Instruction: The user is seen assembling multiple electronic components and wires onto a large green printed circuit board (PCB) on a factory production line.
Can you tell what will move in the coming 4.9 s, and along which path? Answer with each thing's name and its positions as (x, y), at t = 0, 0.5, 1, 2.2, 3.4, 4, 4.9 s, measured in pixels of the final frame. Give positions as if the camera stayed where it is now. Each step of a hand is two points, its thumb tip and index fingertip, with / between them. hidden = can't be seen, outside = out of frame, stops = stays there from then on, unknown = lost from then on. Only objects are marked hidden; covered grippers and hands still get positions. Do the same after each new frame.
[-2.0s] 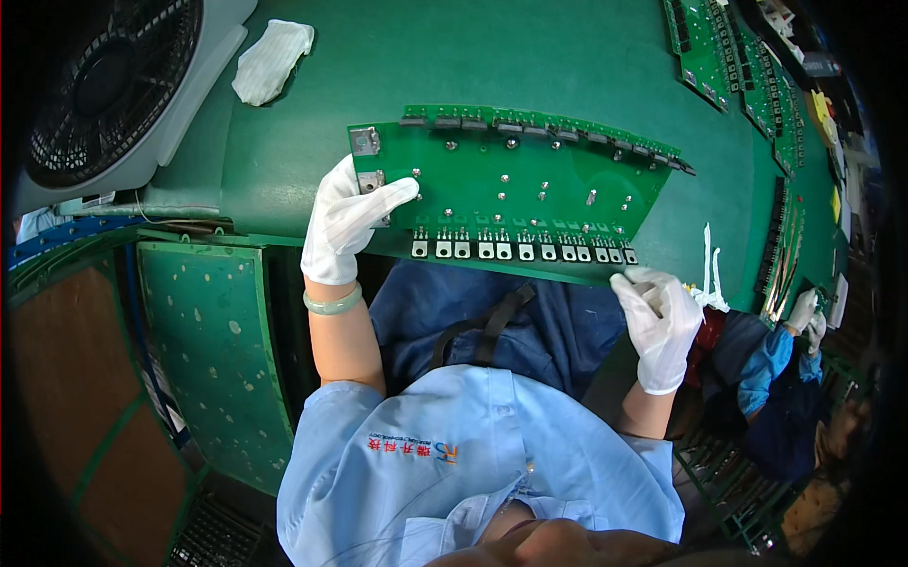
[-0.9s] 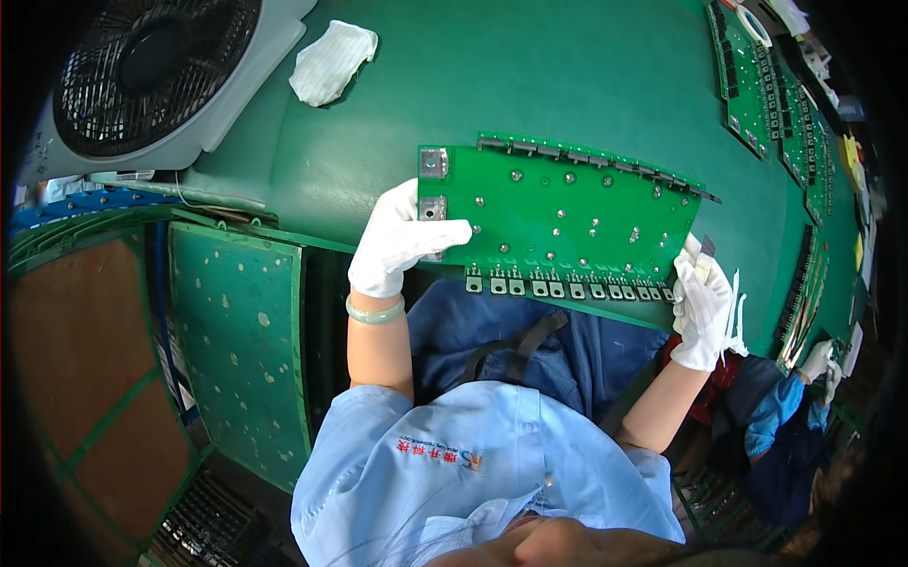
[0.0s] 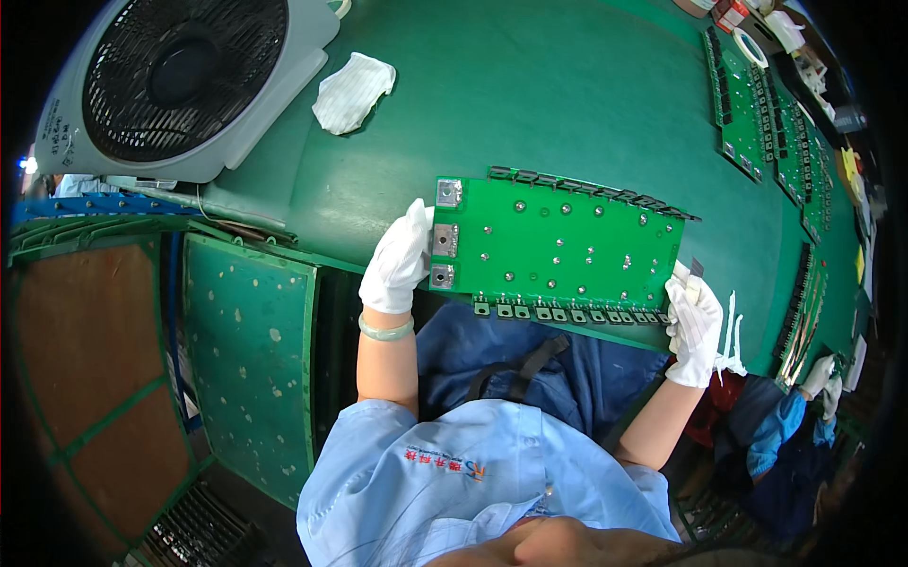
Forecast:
green circuit board with wires: (567, 248) (564, 248) (561, 250) (584, 211) (590, 239) (584, 240) (580, 243)
small flat metal blade tool: (697, 269) (696, 267) (695, 266) (713, 266) (719, 305) stops
left hand: (413, 207)/(446, 210) (384, 192)/(469, 208) (442, 224)/(458, 203) (447, 160)/(454, 150) (411, 197)/(433, 167) (412, 199)/(439, 169) (426, 219)/(447, 175)
right hand: (672, 284)/(673, 269) (673, 282)/(674, 266) (671, 282)/(673, 264) (684, 268)/(678, 248) (685, 305)/(682, 319) (690, 299)/(686, 272) (691, 300)/(687, 276)

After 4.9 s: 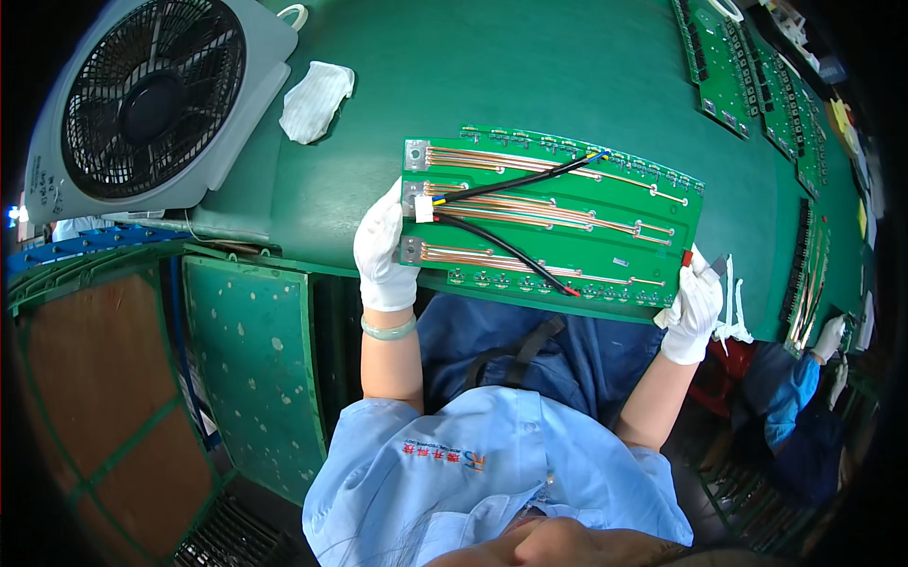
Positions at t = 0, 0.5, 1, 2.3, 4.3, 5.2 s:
green circuit board with wires: (556, 220) (564, 223) (561, 231) (551, 234) (664, 221) (528, 210)
small flat metal blade tool: (718, 266) (720, 267) (719, 274) (703, 285) hidden hidden
left hand: (391, 215)/(411, 168) (395, 222)/(418, 176) (391, 236)/(412, 195) (374, 223)/(393, 182) (580, 353)/(593, 340) (443, 277)/(480, 249)
right hand: (686, 268)/(679, 243) (687, 269)/(680, 273) (682, 276)/(674, 252) (663, 284)/(661, 256) (675, 302)/(690, 291) (610, 294)/(611, 270)

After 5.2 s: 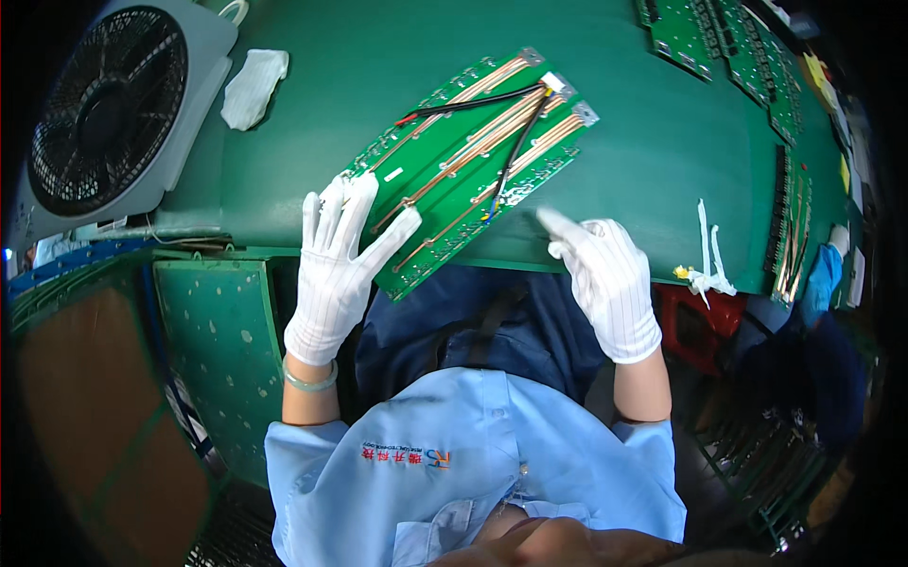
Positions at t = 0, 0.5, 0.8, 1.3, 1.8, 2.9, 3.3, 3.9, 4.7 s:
green circuit board with wires: (461, 167) (454, 175) (453, 174) (453, 176) (453, 178) (450, 176) (467, 210) (498, 244) (497, 267)
small flat metal blade tool: hidden (508, 218) (486, 267) (505, 221) (502, 224) (620, 197) (657, 190) (678, 283) (669, 318)
right hand: (561, 248)/(558, 221) (531, 229)/(538, 219) (514, 266)/(518, 264) (536, 232)/(534, 211) (530, 236)/(522, 215) (593, 88)/(599, 68) (619, 192)/(608, 177) (649, 275)/(629, 258) (636, 309)/(623, 288)

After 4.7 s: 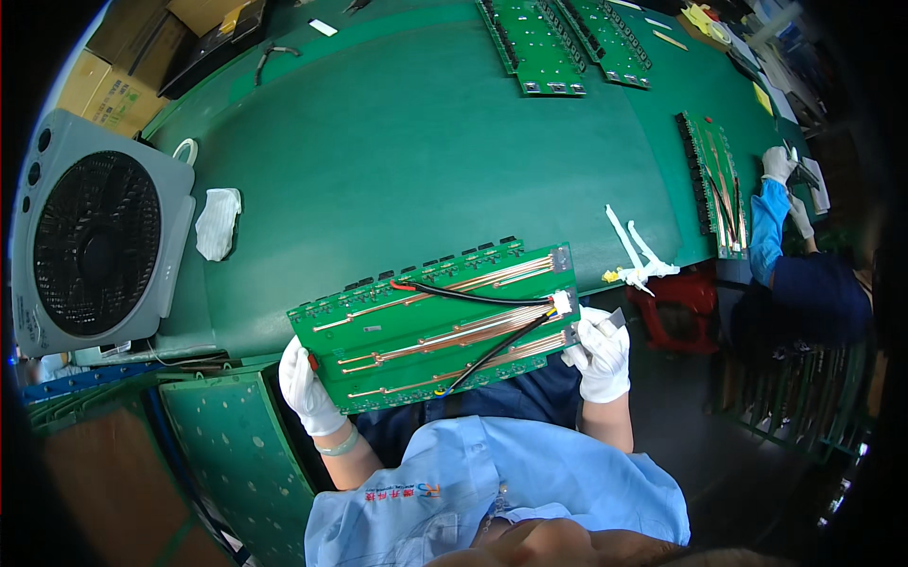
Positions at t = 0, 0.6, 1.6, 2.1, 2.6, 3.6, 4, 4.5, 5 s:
green circuit board with wires: (443, 329) (449, 331) (458, 341) (470, 344) (561, 229) (665, 184) stops
green circuit board with wires: (536, 45) (536, 45) (536, 45) (536, 45) (536, 45) (536, 45) (536, 45) (524, 52) (411, 247)
small flat metal blade tool: (616, 319) (617, 313) (609, 306) (639, 317) (667, 327) hidden hidden hidden hidden
left hand: (296, 351)/(310, 324) (309, 366)/(321, 342) (336, 366)/(340, 339) (344, 340)/(346, 313) (337, 292)/(362, 261) (343, 296)/(359, 269) (361, 300)/(373, 275) unknown
right hand: (580, 324)/(564, 311) (586, 313)/(570, 302) (584, 301)/(569, 300) (585, 343)/(591, 347) (641, 327)/(630, 313) (688, 264)/(686, 261) (596, 179)/(603, 155) (503, 81)/(513, 91) (502, 270)/(481, 255)

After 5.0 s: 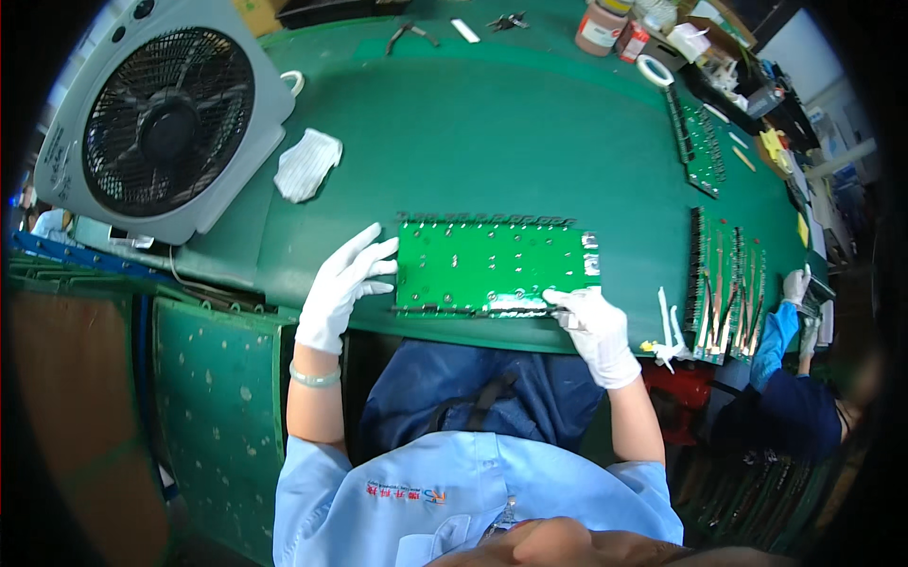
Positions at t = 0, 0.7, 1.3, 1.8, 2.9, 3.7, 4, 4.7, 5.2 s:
green circuit board with wires: (497, 265) (500, 277) (520, 298) (518, 294) (535, 288) (543, 294) (546, 297) (547, 299) (538, 303)
small flat metal blade tool: hidden (564, 326) (510, 329) (464, 331) (497, 320) (547, 320) (537, 324) (592, 303) (560, 317)
left hand: (372, 247)/(380, 228) (421, 247)/(423, 212) (442, 315)/(490, 258) (445, 304)/(489, 277) (432, 299)/(488, 279) (432, 303)/(479, 285) (435, 305)/(471, 286) (440, 307)/(461, 286) (426, 301)/(452, 282)
right hand: (564, 312)/(554, 293) (578, 314)/(563, 295) (550, 359)/(552, 328) (460, 372)/(449, 340) (504, 365)/(493, 324) (550, 363)/(548, 321) (554, 360)/(551, 317) (597, 345)/(588, 310) (566, 349)/(558, 319)

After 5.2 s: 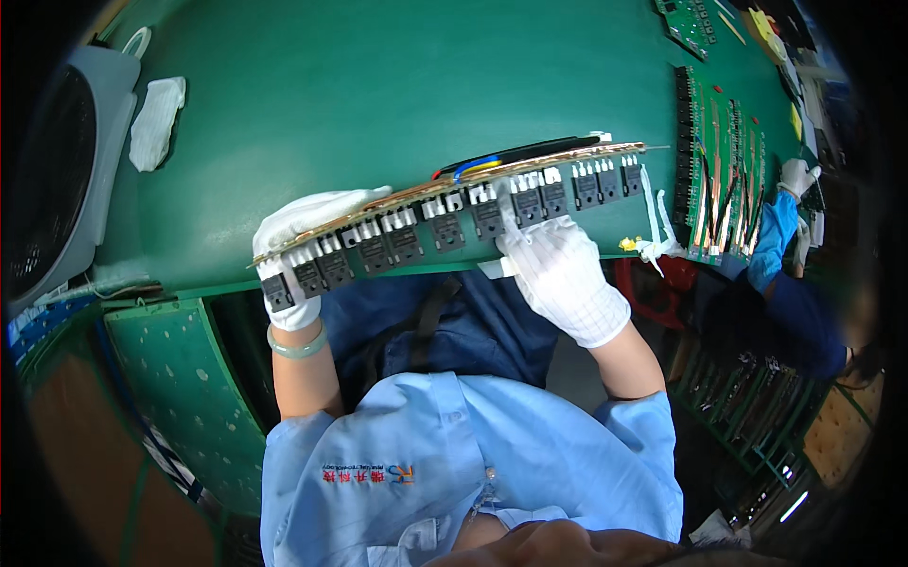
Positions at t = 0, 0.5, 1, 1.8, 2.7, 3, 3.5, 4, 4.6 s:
green circuit board with wires: (457, 213) (510, 185) (543, 187) (533, 189) (540, 180) (547, 179) stops
small flat metal blade tool: (506, 213) (538, 240) (499, 300) hidden (491, 293) (489, 296) (487, 301) hidden hidden
left hand: (294, 248)/(341, 198) (359, 261)/(402, 188) (439, 284)/(476, 196) (437, 286)/(467, 187) (423, 270)/(463, 184) (424, 277)/(464, 190) (434, 279)/(471, 195) (445, 296)/(470, 198) (436, 287)/(468, 194)
right hand: (520, 255)/(504, 216) (512, 258)/(549, 203) (481, 278)/(491, 270) (467, 278)/(471, 268) (490, 297)/(502, 295) (458, 324)/(454, 315) (460, 353)/(439, 339) (476, 266)/(475, 250) (480, 279)/(478, 267)

